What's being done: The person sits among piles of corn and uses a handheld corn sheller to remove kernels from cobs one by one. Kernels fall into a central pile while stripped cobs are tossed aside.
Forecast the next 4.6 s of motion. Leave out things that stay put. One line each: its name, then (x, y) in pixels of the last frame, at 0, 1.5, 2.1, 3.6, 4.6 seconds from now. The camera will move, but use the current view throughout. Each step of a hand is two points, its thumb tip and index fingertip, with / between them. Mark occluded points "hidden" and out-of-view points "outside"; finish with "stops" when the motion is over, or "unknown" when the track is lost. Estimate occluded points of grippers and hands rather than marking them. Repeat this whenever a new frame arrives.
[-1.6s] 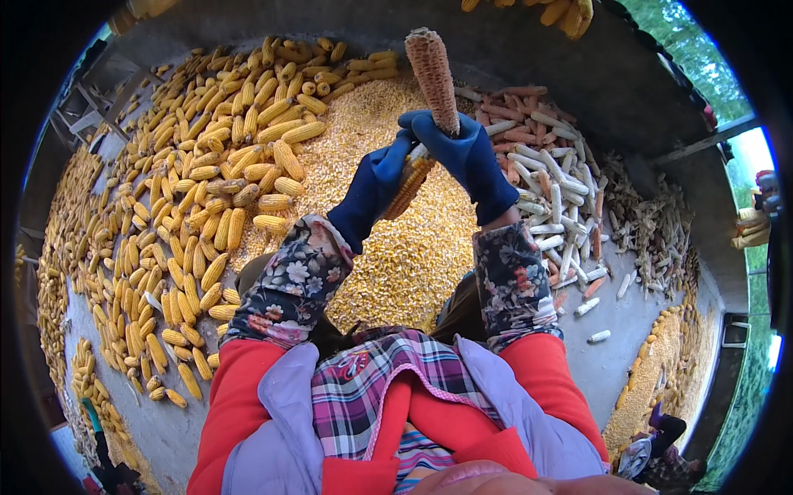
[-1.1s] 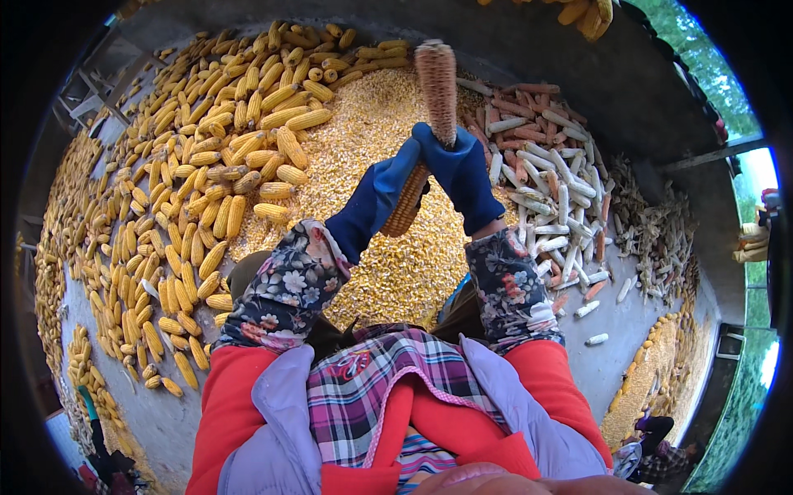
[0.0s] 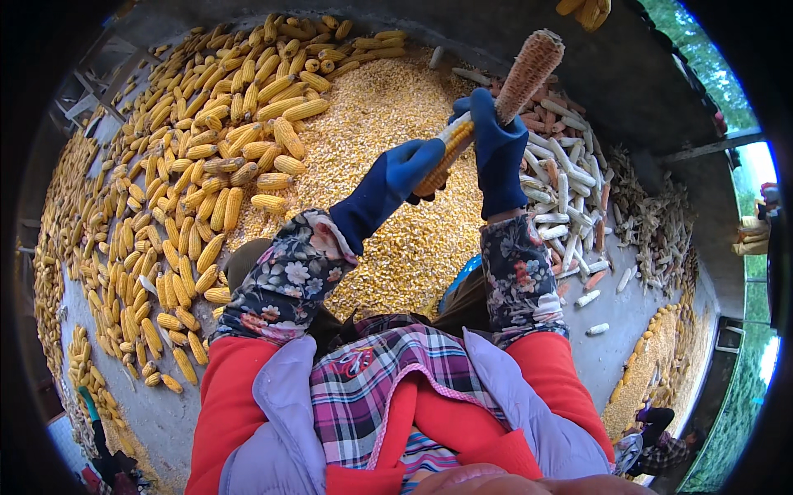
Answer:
reddish bare corn cob (shelling tool): (525, 79) (482, 79) (472, 90) (527, 95) (524, 97)
partly shelled corn ear with white core: (447, 151) (429, 176) (417, 185) (445, 165) (442, 169)
right hand: (471, 98)/(461, 104) (445, 113)/(444, 115) (424, 122)/(427, 121) (495, 100)/(459, 87) (499, 100)/(464, 86)

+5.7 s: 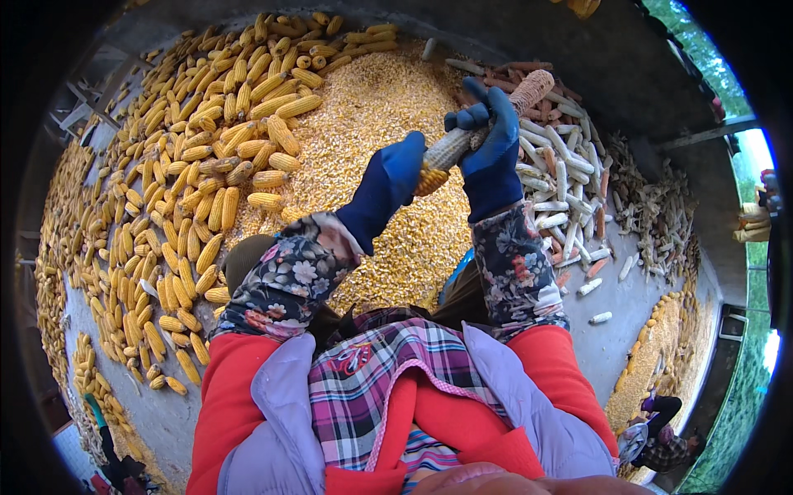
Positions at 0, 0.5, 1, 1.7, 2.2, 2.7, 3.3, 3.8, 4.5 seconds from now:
left hand: (423, 137)/(431, 165) (440, 155)/(438, 152) (440, 153)/(438, 146) (457, 171)/(438, 129) (412, 126)/(436, 158) (428, 140)/(431, 143) (413, 131)/(428, 171) (433, 138)/(437, 162) (437, 143)/(442, 167)
right hand: (498, 91)/(468, 82) (494, 91)/(465, 86) (494, 90)/(468, 84) (493, 90)/(465, 85) (497, 87)/(468, 81) (507, 88)/(478, 79) (484, 88)/(450, 74) (485, 91)/(453, 82) (494, 90)/(460, 82)

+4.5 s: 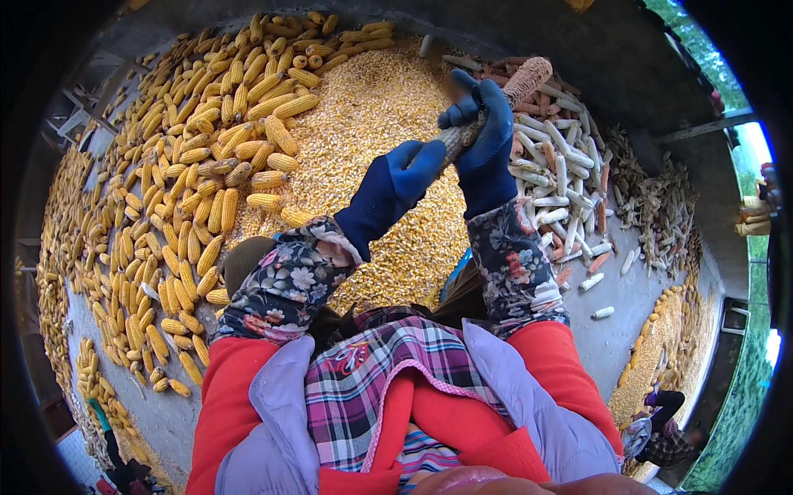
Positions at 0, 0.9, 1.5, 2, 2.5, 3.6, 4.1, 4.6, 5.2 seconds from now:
reddish bare corn cob (shelling tool): (520, 84) (511, 89) (519, 89) (514, 72) (539, 75) (497, 79) (653, 143) (592, 124) (544, 105)
partly shelled corn ear with white core: (450, 144) (439, 140) (442, 137) (433, 158) (457, 143) (431, 128) (578, 117) hidden hidden
left hand: (434, 140)/(440, 164) (413, 127)/(425, 141) (440, 147)/(426, 131) (434, 161)/(445, 175) (441, 149)/(450, 150) (388, 138)/(399, 143) (393, 159)/(404, 160) (151, 168)/(164, 157) (260, 198)/(260, 202)
right hand: (491, 85)/(456, 78) (488, 84)/(450, 75) (487, 85)/(449, 75) (499, 78)/(447, 60) (520, 79)/(470, 60) (469, 94)/(440, 98) (610, 114)/(606, 104) (601, 107)/(573, 78) (513, 99)/(508, 92)

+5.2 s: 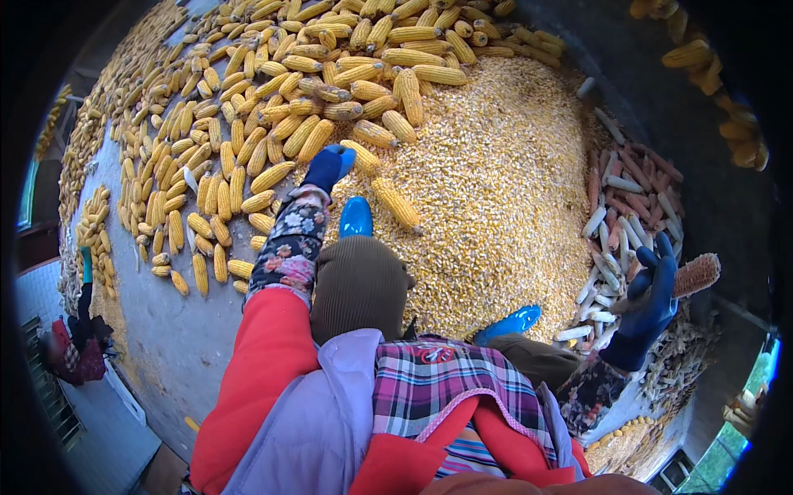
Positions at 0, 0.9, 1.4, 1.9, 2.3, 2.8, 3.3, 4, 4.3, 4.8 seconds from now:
reddish bare corn cob (shelling tool): (682, 281) (644, 250) (646, 256) (631, 264) (657, 274) (664, 330) (582, 229) (618, 252) (595, 250) (630, 276)
large yellow corn ear: (410, 97) (410, 97) (404, 90) (533, 92) (618, 330) (559, 407) (548, 342) (550, 347) (541, 372) (561, 406)
left hand: (352, 150)/(348, 152) (410, 136)/(398, 115) (413, 100)/(420, 96) (485, 70)/(497, 65) (533, 258)/(568, 213) (563, 345)/(557, 315) (513, 322)/(515, 285) (534, 299)/(531, 279) (547, 312)/(527, 313) (547, 323)/(535, 328)
right hand: (666, 258)/(662, 238) (626, 232)/(619, 220) (624, 246)/(616, 235) (618, 251)/(603, 229) (651, 278)/(629, 235) (642, 338)/(631, 287) (560, 238)/(540, 229) (600, 253)/(571, 224) (567, 260)/(552, 240) (615, 292)/(579, 251)

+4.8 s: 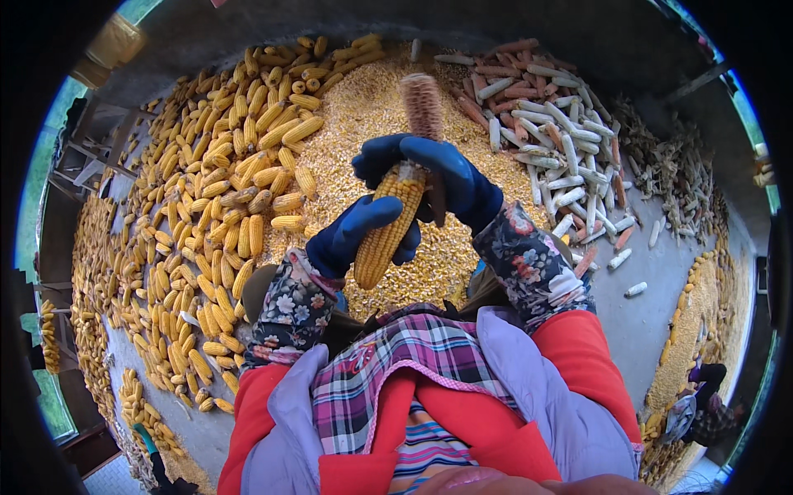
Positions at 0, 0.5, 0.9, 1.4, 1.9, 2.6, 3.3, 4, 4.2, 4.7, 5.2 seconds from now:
reddish bare corn cob (shelling tool): (425, 121) (416, 136) (449, 108) (433, 110) (424, 108) (423, 106) (445, 99) (416, 114) (417, 116) (465, 108) (454, 111)
large yellow corn ear: (389, 224) (401, 210) (389, 197) (392, 202) (393, 198) (385, 194) (394, 191) (391, 182) (395, 197) (391, 200) (391, 188)
left hand: (392, 201)/(418, 220) (426, 211)/(419, 206) (402, 186)/(403, 197) (408, 198)/(403, 202) (413, 198)/(407, 195) (394, 188)/(404, 196) (407, 193)/(412, 192) (410, 193)/(398, 180) (419, 196)/(413, 192) (384, 191)/(415, 210) (377, 172)/(405, 199)
right hand: (419, 139)/(375, 144) (400, 147)/(385, 162) (424, 119)/(403, 115) (411, 122)/(389, 126) (398, 120)/(389, 126) (394, 123)/(381, 129) (412, 114)/(391, 115) (393, 134)/(376, 128) (392, 133)/(386, 129) (438, 123)/(387, 125) (428, 117)/(391, 116)

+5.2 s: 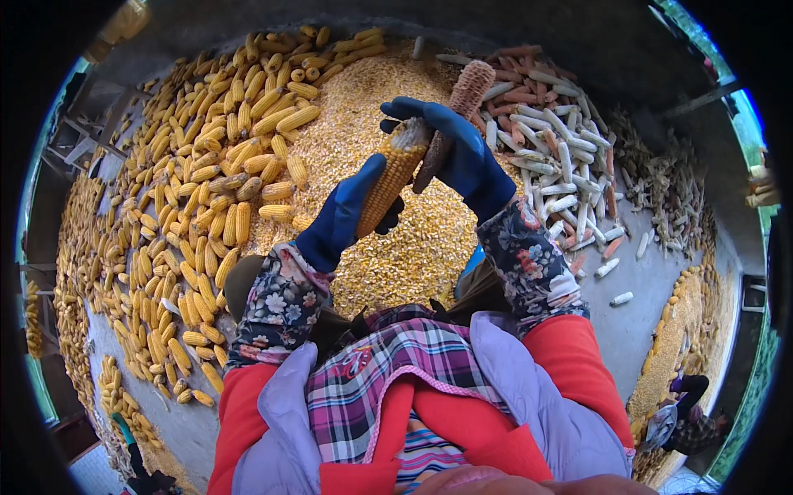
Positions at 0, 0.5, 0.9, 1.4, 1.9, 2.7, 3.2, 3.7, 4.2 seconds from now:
reddish bare corn cob (shelling tool): (461, 104) (441, 123) (454, 105) (433, 96) (428, 96) (399, 110) (405, 105) (381, 119) (389, 117)
left hand: (376, 160)/(402, 190) (411, 200)/(387, 184) (399, 188)/(402, 197) (406, 186)/(400, 187) (405, 183)/(398, 185) (418, 191)/(410, 186) (418, 194)/(404, 183) (418, 192)/(409, 184) (417, 186)/(412, 178)
right hand: (434, 107)/(396, 104) (414, 127)/(398, 132) (426, 120)/(400, 112) (404, 111)/(394, 106) (395, 115)/(390, 113) (381, 137)/(387, 136) (380, 133)/(389, 133) (371, 141)/(378, 133) (375, 140)/(383, 131)

